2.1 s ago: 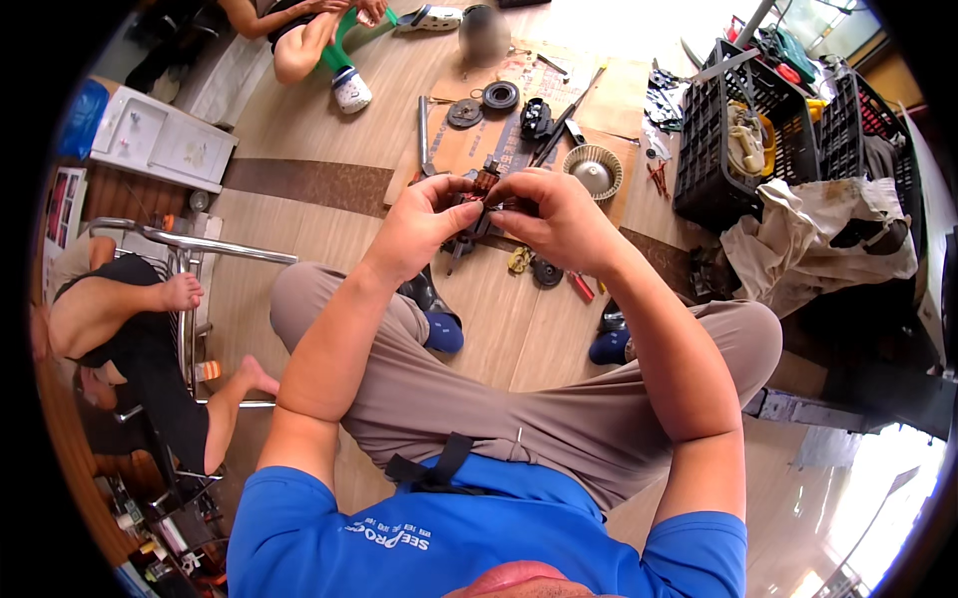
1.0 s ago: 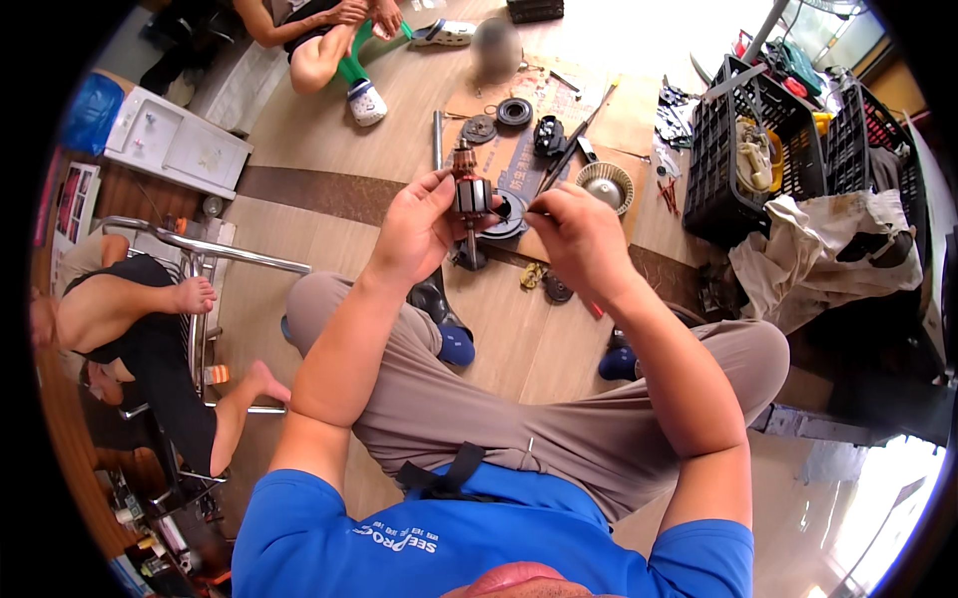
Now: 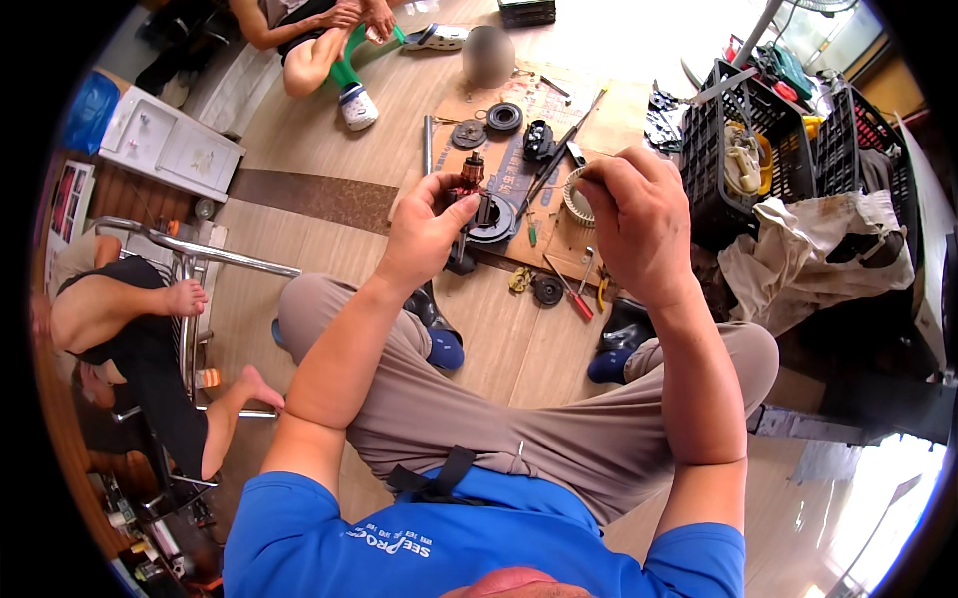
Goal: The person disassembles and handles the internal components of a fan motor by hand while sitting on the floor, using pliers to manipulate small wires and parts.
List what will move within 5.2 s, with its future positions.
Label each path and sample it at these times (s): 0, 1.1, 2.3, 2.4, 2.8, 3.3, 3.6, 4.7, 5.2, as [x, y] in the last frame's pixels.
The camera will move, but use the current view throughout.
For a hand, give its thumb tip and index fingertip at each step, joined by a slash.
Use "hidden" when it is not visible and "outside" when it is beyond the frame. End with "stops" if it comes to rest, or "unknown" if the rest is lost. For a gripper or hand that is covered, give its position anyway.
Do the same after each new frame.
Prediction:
motor armature with copper windings: [465, 197] [479, 223] [470, 238] [449, 240] [469, 206] [460, 197] [453, 188] [486, 216] [488, 228]
thin copper wire: [572, 182] [582, 187] hidden hidden hidden [542, 204] [539, 207] hidden hidden
left hand: [477, 198]/[476, 182] [484, 232]/[489, 216] [476, 223]/[482, 213] [460, 223]/[463, 214] [472, 197]/[468, 187] [425, 175]/[468, 174] [412, 175]/[456, 158] [485, 221]/[492, 207] [491, 231]/[496, 214]
right hand: [591, 183]/[594, 179] [599, 187]/[602, 182] [509, 242]/[504, 235] [492, 240]/[488, 235] [515, 246]/[514, 244] [563, 208]/[560, 204] [561, 210]/[558, 205] [563, 231]/[554, 197] [511, 236]/[511, 230]

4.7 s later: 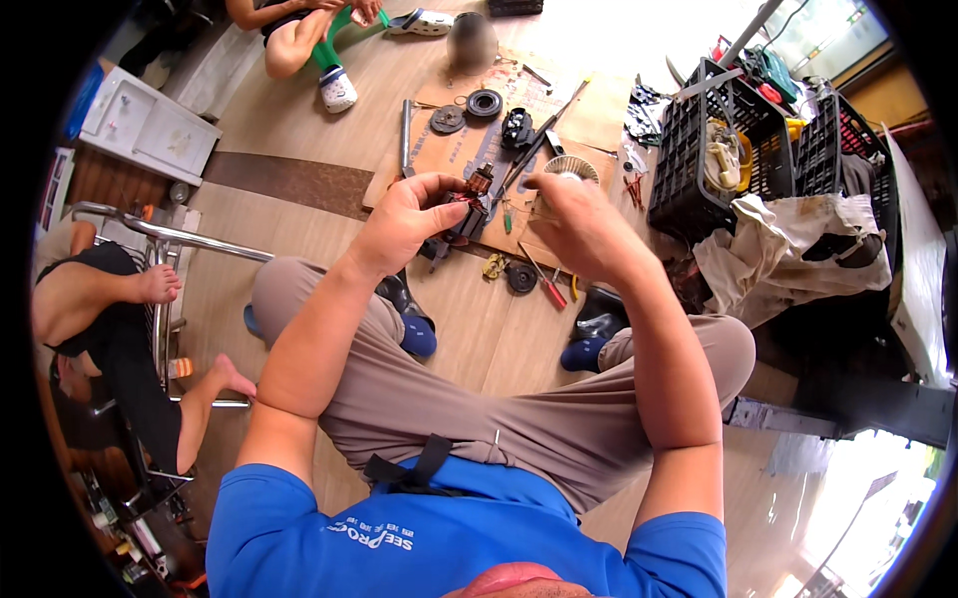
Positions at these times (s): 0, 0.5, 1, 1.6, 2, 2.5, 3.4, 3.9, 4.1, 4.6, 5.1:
motor armature with copper windings: [465, 200] [467, 213] [459, 205] [441, 189] [446, 192] [457, 209] [461, 222] [458, 204] [439, 182] [430, 174] [443, 192]
thin copper wire: hidden hidden hidden [546, 177] [586, 169] [579, 175] hidden hidden [461, 230] [514, 191] [580, 159]
left hand: [464, 204]/[472, 191] [471, 216]/[475, 199] [465, 197]/[469, 189] [409, 169]/[448, 153] [446, 189]/[454, 171] [461, 210]/[466, 198] [467, 225]/[470, 209] [462, 191]/[462, 185] [425, 163]/[437, 166] [399, 161]/[439, 149] [418, 176]/[450, 159]
right hand: [542, 217]/[535, 184] [490, 221]/[491, 215] [480, 220]/[492, 217] [563, 191]/[560, 187] [607, 176]/[605, 170] [606, 184]/[593, 177] [482, 231]/[482, 221] [478, 232]/[492, 230] [471, 242]/[486, 243] [529, 199]/[534, 199] [589, 164]/[598, 165]

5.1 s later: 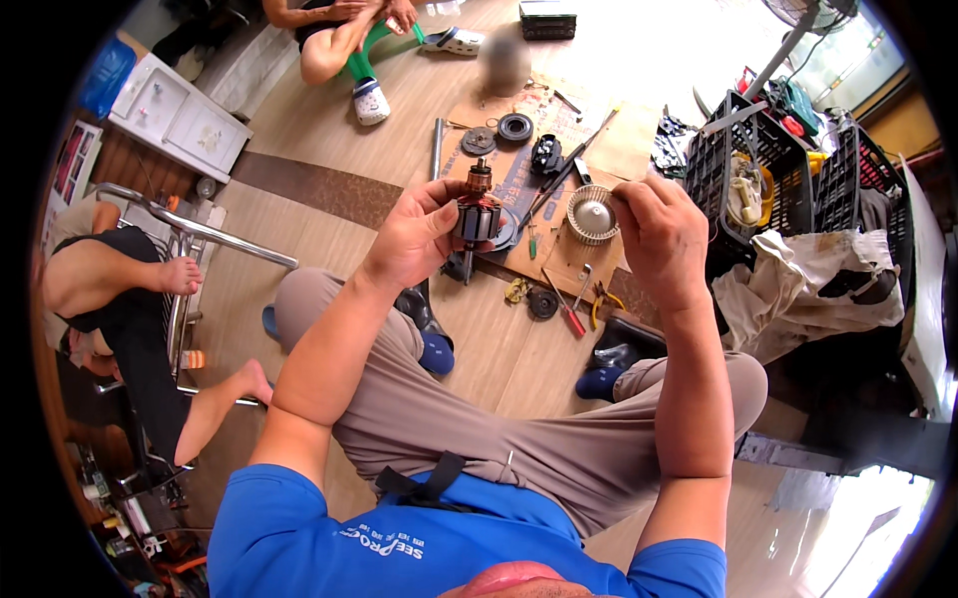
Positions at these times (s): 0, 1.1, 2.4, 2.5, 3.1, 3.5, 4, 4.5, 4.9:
motor armature with copper windings: [476, 218] [443, 196] [433, 201] [433, 201] [444, 206] [453, 196] [432, 200] [449, 221] [471, 231]
yellow-handled pliers: [602, 300] [602, 300] [611, 304] [611, 304] [588, 304] [527, 293] [487, 321] [524, 306] [527, 245]
thin copper wire: [609, 194] [654, 197] hidden hidden hidden hidden hidden hidden hidden
left hand: [453, 201]/[483, 185] [437, 180]/[444, 179] [417, 186]/[432, 177] [417, 187]/[430, 178] [425, 183]/[448, 173] [423, 171]/[460, 164] [399, 181]/[445, 183] [417, 191]/[464, 199] [448, 203]/[476, 189]
right hand: [618, 199]/[626, 201] [665, 204]/[666, 197] [591, 307]/[610, 292] [592, 306]/[610, 291] [591, 291]/[596, 286] [526, 289]/[506, 288] [482, 317]/[471, 306] [504, 281]/[502, 286] [534, 272]/[533, 238]

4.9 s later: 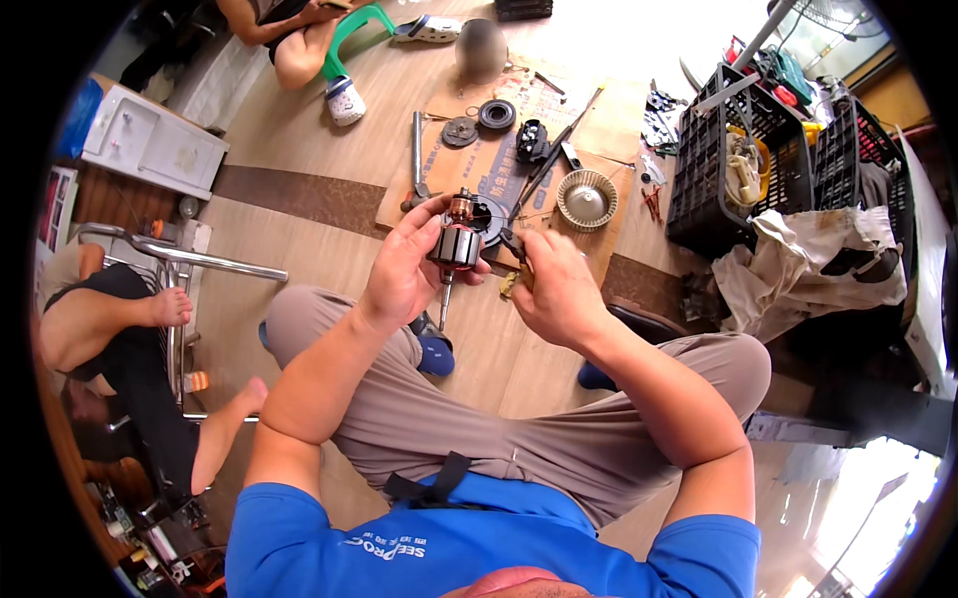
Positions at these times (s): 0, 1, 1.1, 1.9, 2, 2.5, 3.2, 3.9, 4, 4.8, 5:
motor armature with copper windings: [457, 245] [471, 262] [470, 262] [471, 264] [471, 261] [477, 274] [473, 296] [483, 296] [487, 296] stops
yellow-handled pliers: [518, 253] [507, 244] [505, 244] [503, 250] [504, 250] [509, 263] [581, 315] [573, 309] stops
thin copper wire: hidden hidden hidden hidden hidden hidden hidden hidden hidden [593, 85] [537, 176]
left hand: [429, 219]/[458, 198] [449, 236]/[470, 214] [448, 236]/[469, 215] [459, 238]/[474, 229] [457, 235]/[474, 228] [472, 245]/[480, 247] [483, 283]/[474, 287] [494, 286]/[474, 284] [492, 284]/[475, 282] [497, 112]/[615, 108] [495, 191]/[539, 214]
right hand: [528, 279]/[524, 243] [532, 253]/[526, 210] [531, 252]/[526, 212] [527, 259]/[525, 239] [526, 258]/[524, 244] [524, 269]/[525, 262] [582, 317]/[586, 308] [617, 263]/[612, 273] [641, 248]/[634, 253] [664, 125]/[645, 37] [555, 216]/[520, 165]

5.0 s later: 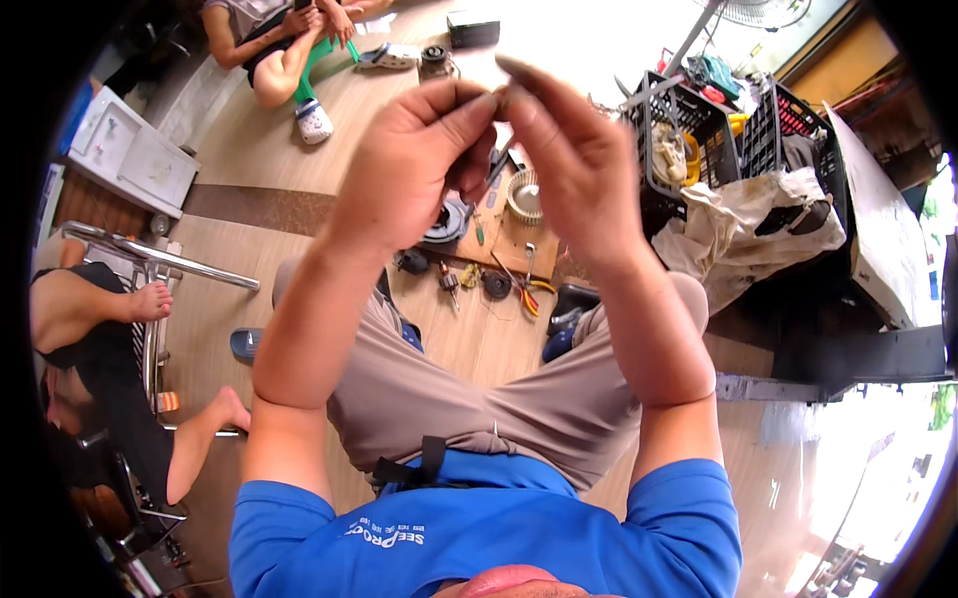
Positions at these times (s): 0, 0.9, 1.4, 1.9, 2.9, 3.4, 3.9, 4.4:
left hand: [480, 97]/[503, 113] [418, 143]/[433, 144] [374, 107]/[388, 105] [412, 114]/[430, 111] [406, 119]/[422, 113] [412, 124]/[432, 122] [415, 124]/[433, 124] [412, 115]/[427, 118]
right hand: [513, 107]/[491, 92] [488, 219]/[484, 225] [453, 221]/[454, 215] [456, 185]/[451, 193] [463, 181]/[456, 193] [469, 178]/[461, 184] [471, 171]/[470, 184] [453, 189]/[456, 193]

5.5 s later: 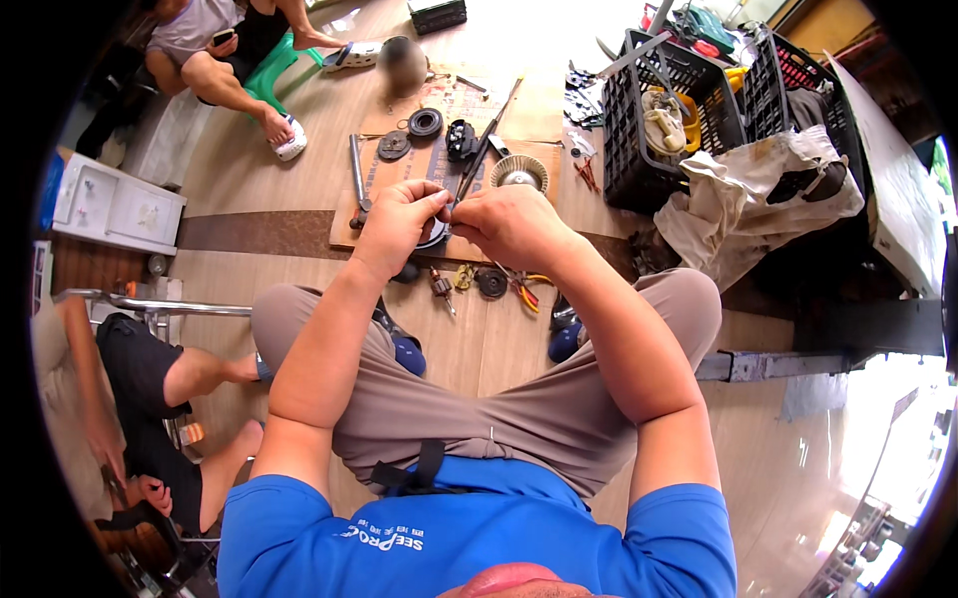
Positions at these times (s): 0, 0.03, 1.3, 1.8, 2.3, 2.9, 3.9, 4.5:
left hand: [446, 191]/[452, 200] [448, 194]/[453, 201] [439, 202]/[446, 194] [435, 198]/[451, 176] [436, 199]/[452, 179] [427, 216]/[456, 194] [436, 210]/[446, 208] [442, 206]/[442, 202]
right hand: [460, 229]/[471, 224] [459, 229]/[471, 224] [454, 210]/[458, 201] [461, 193]/[463, 186] [466, 190]/[465, 182] [467, 198]/[464, 185] [459, 211]/[455, 206] [463, 215]/[459, 212]

